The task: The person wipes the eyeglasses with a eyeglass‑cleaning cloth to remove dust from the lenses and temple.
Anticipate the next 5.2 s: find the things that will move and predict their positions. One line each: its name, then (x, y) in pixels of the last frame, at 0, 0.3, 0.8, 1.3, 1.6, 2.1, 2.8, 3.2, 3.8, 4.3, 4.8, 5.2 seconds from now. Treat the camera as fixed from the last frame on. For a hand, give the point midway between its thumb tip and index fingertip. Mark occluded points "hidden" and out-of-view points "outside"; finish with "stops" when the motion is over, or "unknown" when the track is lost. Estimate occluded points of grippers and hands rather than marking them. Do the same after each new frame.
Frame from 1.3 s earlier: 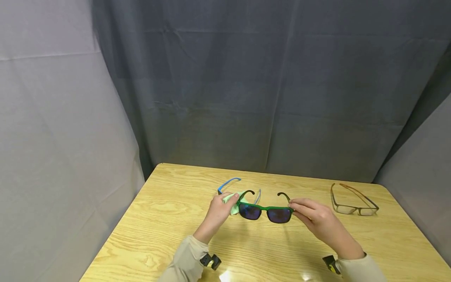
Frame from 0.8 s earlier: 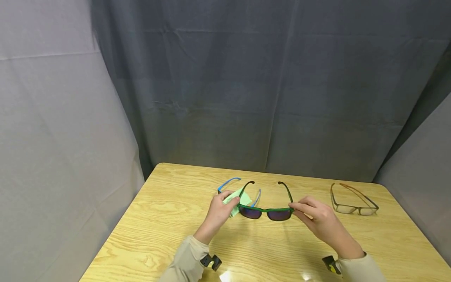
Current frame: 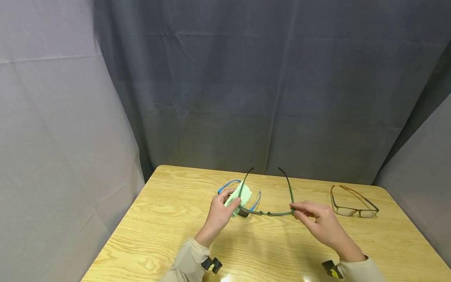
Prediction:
light green cleaning cloth: (240, 196) (241, 195) (241, 195) (241, 194) (240, 194) (238, 194) (237, 195) (242, 196) (248, 198) (250, 201) stops
left hand: (246, 193) (247, 194) (247, 196) (248, 195) (247, 193) (245, 195) (247, 195) (250, 200) (255, 206) (256, 209) stops

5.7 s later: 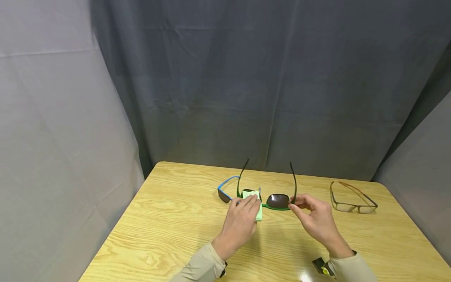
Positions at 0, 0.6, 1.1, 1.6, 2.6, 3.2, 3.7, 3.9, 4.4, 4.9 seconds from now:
green-framed sunglasses: (265, 204) (262, 206) (264, 206) (265, 205) (268, 206) (270, 207) (272, 208) (273, 209) stops
light green cleaning cloth: (256, 201) (253, 199) (254, 199) (255, 201) (263, 203) (264, 205) (266, 208) (266, 207) (269, 209) (270, 210)
left hand: (262, 206) (258, 202) (259, 203) (259, 206) (266, 203) (269, 210) (270, 212) (271, 211) (272, 211) (275, 210)

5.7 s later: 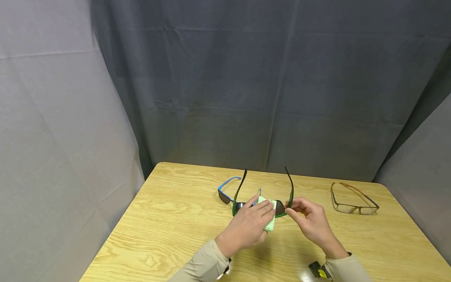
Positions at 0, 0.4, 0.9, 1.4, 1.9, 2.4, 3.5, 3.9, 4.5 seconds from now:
green-framed sunglasses: (278, 209) (278, 208) (280, 207) (280, 207) (243, 204) (244, 204) (264, 207) stops
light green cleaning cloth: (271, 213) (271, 214) (273, 211) (274, 211) (275, 211) (277, 214) (231, 186) (231, 187) (239, 189)
left hand: (274, 216) (275, 216) (277, 214) (277, 212) (280, 212) (280, 215) (234, 182) (236, 183) (245, 185)

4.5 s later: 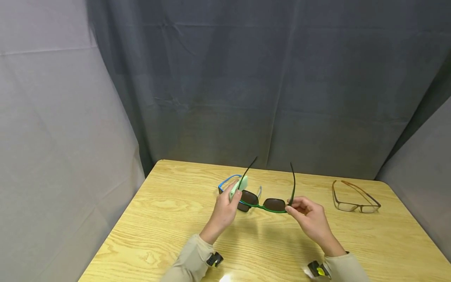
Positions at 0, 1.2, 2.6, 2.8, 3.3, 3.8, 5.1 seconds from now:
green-framed sunglasses: (261, 205) (260, 209) (257, 214) (257, 215) (256, 218) (256, 219) (257, 225)
light green cleaning cloth: (239, 187) (239, 191) (236, 187) (236, 186) (236, 184) (236, 182) (232, 176)
left hand: (245, 183) (248, 190) (244, 188) (244, 187) (243, 185) (243, 180) (238, 174)
right hand: (291, 205) (289, 207) (285, 208) (284, 209) (283, 211) (283, 211) (281, 214)

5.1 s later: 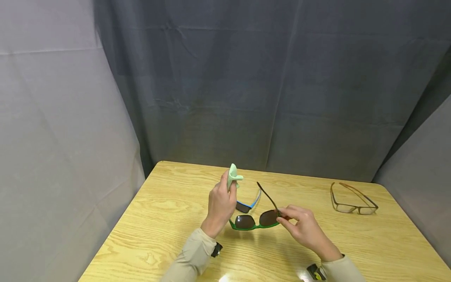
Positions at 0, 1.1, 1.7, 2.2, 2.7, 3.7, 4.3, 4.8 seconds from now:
green-framed sunglasses: (257, 225) (282, 225) (281, 223) (282, 223) (278, 225) (275, 230) stops
light green cleaning cloth: (233, 176) (246, 187) (262, 198) (266, 205) stops
left hand: (240, 174) (252, 184) (265, 197) (272, 202) stops
right hand: (281, 214) (286, 203) (282, 203) (280, 204) (278, 207) (276, 211) stops

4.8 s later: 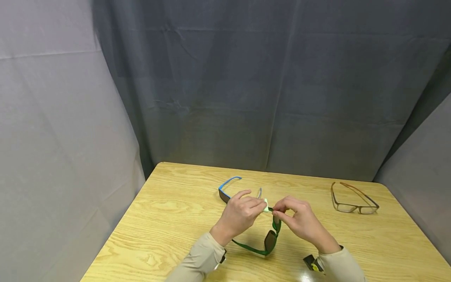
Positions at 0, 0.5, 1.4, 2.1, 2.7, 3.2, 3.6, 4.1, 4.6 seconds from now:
green-framed sunglasses: (276, 233) (277, 234) (279, 233) (281, 233) (284, 236) (287, 238) (290, 239) (294, 234) (303, 226)
light green cleaning cloth: (266, 206) (263, 204) (261, 203) (258, 201) (255, 200) (253, 199) (252, 199) (241, 197) (237, 201)
left hand: (270, 204) (266, 202) (265, 200) (263, 199) (260, 198) (258, 196) (257, 197) (247, 196) (244, 198)
right hand: (279, 211) (280, 211) (282, 210) (283, 209) (286, 208) (289, 209) (292, 209) (299, 205) (312, 200)

